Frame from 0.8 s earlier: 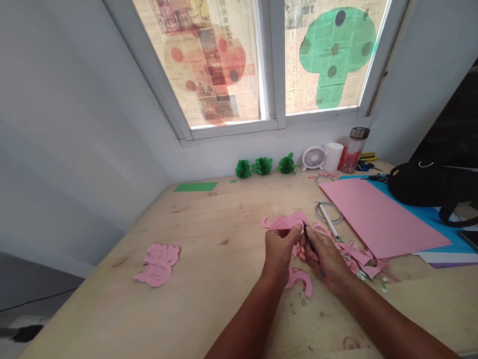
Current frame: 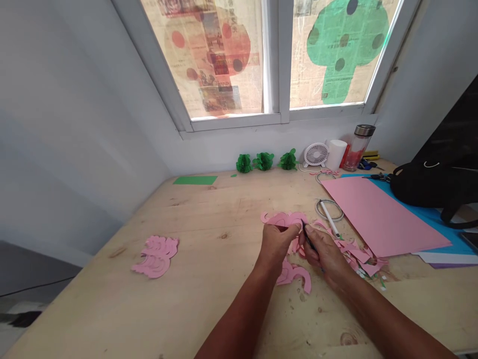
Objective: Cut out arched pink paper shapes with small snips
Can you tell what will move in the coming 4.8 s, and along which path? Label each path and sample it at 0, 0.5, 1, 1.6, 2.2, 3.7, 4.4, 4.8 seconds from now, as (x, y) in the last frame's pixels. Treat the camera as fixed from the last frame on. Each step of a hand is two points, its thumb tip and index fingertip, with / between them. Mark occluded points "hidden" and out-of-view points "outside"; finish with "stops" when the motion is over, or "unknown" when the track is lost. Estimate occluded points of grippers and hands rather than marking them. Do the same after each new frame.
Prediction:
arched pink paper piece: (288, 219) (286, 218) (286, 215) (289, 213) (290, 213) (293, 212) stops
left hand: (302, 227)/(298, 240) (301, 226)/(295, 237) (300, 223)/(297, 229) (300, 222)/(294, 229) (302, 223)/(293, 230) (301, 223)/(290, 230) (302, 223)/(295, 229) (301, 223)/(295, 229)

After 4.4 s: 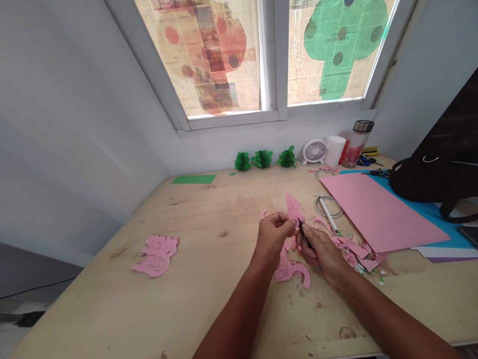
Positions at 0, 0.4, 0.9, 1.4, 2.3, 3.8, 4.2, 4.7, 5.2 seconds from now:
arched pink paper piece: (294, 209) (294, 209) (295, 210) (297, 211) (300, 213) (303, 215) (306, 216) (307, 217) (310, 227)

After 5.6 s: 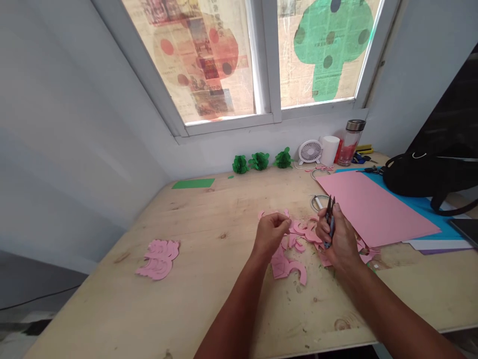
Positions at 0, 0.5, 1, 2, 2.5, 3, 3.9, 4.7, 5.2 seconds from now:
small dark snips: (330, 216) (337, 215) (334, 218) (319, 223) (312, 229) (308, 225) (322, 215) (310, 218) (318, 214)
arched pink paper piece: (308, 231) (308, 231) (306, 230) (298, 217) (292, 222) (280, 212) (297, 226) (296, 228) (291, 215)
left hand: (294, 223)/(294, 225) (302, 235)/(306, 230) (298, 232)/(300, 231) (291, 215)/(292, 230) (292, 221)/(289, 227) (284, 214)/(282, 218) (284, 227)/(292, 217) (294, 221)/(289, 226) (290, 218)/(286, 219)
right hand: (334, 204)/(322, 216) (343, 202)/(329, 213) (339, 201)/(327, 213) (306, 218)/(306, 223) (299, 227)/(296, 227) (306, 214)/(297, 225) (308, 216)/(316, 223) (298, 222)/(302, 227) (305, 214)/(308, 219)

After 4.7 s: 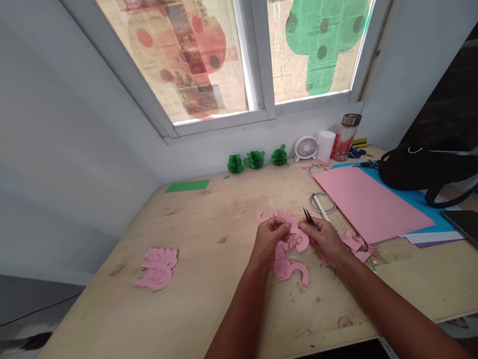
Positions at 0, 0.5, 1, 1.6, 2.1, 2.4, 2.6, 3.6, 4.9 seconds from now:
small dark snips: (310, 219) (317, 216) (319, 216) (317, 221) (299, 233) stops
arched pink paper piece: (296, 230) (291, 217) (291, 215) (288, 209) (293, 209) (295, 210) stops
left hand: (294, 225)/(289, 229) (290, 222)/(286, 222) (288, 220)/(286, 223) (282, 216)/(279, 221) (287, 218)/(288, 220) (291, 218)/(291, 222) (292, 218)/(291, 222) (292, 218)/(291, 224) (291, 220)/(290, 227)
right hand: (298, 224)/(301, 229) (304, 217)/(307, 221) (306, 215)/(308, 220) (316, 211)/(306, 217) (296, 223)/(299, 242) (298, 221)/(302, 243) (298, 221)/(303, 244) (298, 220)/(303, 243) (297, 221)/(297, 237)

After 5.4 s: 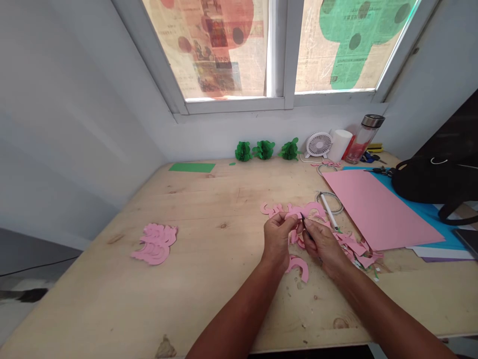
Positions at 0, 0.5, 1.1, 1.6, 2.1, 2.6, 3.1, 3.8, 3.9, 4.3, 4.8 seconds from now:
arched pink paper piece: (302, 210) (299, 213) (295, 212) (294, 214) stops

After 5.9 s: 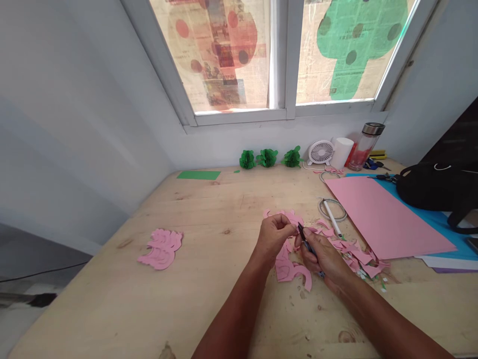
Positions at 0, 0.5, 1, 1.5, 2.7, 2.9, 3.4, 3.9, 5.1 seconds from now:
right hand: (304, 229)/(297, 244) (303, 228)/(297, 246) (303, 228)/(298, 247) (302, 229)/(297, 247) (302, 230)/(299, 250) (302, 231)/(299, 250) (300, 232)/(297, 252) stops

